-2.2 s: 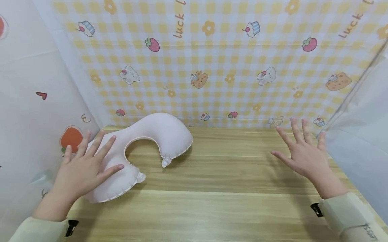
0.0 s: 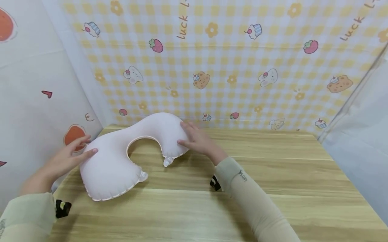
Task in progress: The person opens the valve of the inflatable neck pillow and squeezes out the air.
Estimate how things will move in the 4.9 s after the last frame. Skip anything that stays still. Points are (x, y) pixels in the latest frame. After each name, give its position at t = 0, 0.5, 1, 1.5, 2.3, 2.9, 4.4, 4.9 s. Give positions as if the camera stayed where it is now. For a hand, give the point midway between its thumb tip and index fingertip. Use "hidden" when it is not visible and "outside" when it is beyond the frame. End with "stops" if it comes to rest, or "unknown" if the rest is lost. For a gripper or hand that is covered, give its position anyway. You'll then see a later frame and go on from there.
pink inflatable neck pillow: (139, 128) (139, 128) (145, 128) (154, 129) (168, 132) (181, 137) (206, 151) (210, 154)
left hand: (88, 143) (90, 145) (98, 148) (108, 148) (124, 148) (137, 150) (164, 158) (170, 159)
right hand: (177, 132) (175, 134) (182, 137) (191, 140) (207, 142) (223, 151) (261, 180) (270, 190)

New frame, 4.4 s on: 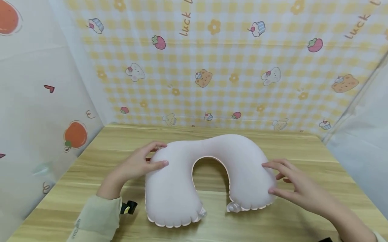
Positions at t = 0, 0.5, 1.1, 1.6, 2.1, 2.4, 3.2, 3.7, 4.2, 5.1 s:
pink inflatable neck pillow: (207, 148) (212, 151) (215, 153) (215, 153) (215, 153) (215, 153) (213, 155) (214, 157) (214, 158) (215, 161)
left hand: (165, 155) (170, 157) (170, 149) (165, 145) (166, 146) (166, 147) (166, 148) (165, 149) (167, 151) (170, 155)
right hand: (265, 179) (273, 190) (271, 168) (236, 139) (203, 132) (190, 135) (178, 151) (177, 155) (178, 156) (179, 159)

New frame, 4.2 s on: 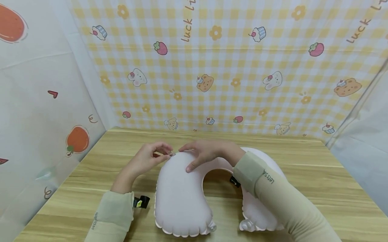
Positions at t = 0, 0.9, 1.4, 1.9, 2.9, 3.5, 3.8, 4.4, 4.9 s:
left hand: (168, 155) (172, 159) (163, 157) (169, 166) (173, 169) (174, 170) unknown
right hand: (180, 161) (180, 163) (180, 160) (178, 156) (183, 165) (182, 167) (181, 169) (181, 174) unknown

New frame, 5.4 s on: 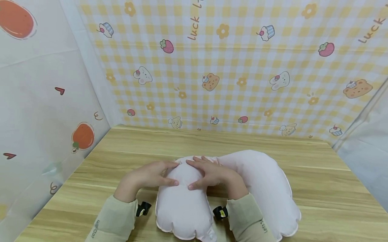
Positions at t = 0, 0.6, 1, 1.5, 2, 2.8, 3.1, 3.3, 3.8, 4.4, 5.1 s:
left hand: (177, 175) (177, 176) (177, 176) (178, 177) (177, 178) (176, 178) (173, 178) (174, 180) (176, 185) stops

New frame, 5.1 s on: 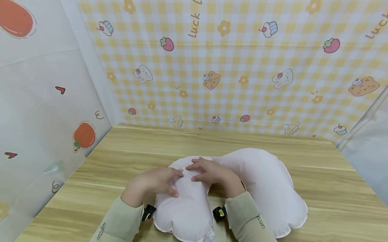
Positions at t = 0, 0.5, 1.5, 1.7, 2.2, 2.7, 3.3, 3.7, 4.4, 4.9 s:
left hand: (178, 188) (178, 189) (177, 191) (177, 191) (173, 190) (173, 211) (170, 216) (168, 219) (166, 220) (161, 221)

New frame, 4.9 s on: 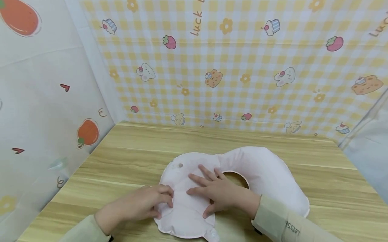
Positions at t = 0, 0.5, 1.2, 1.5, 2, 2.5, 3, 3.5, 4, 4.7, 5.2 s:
left hand: (163, 216) (157, 211) (181, 220) (180, 224) (174, 228) (171, 228) (169, 223) (169, 220) (170, 217) (170, 214) (171, 211)
right hand: (192, 207) (197, 201) (199, 213) (198, 216) (200, 218) (200, 215) (200, 211) (199, 208) (198, 202) unknown

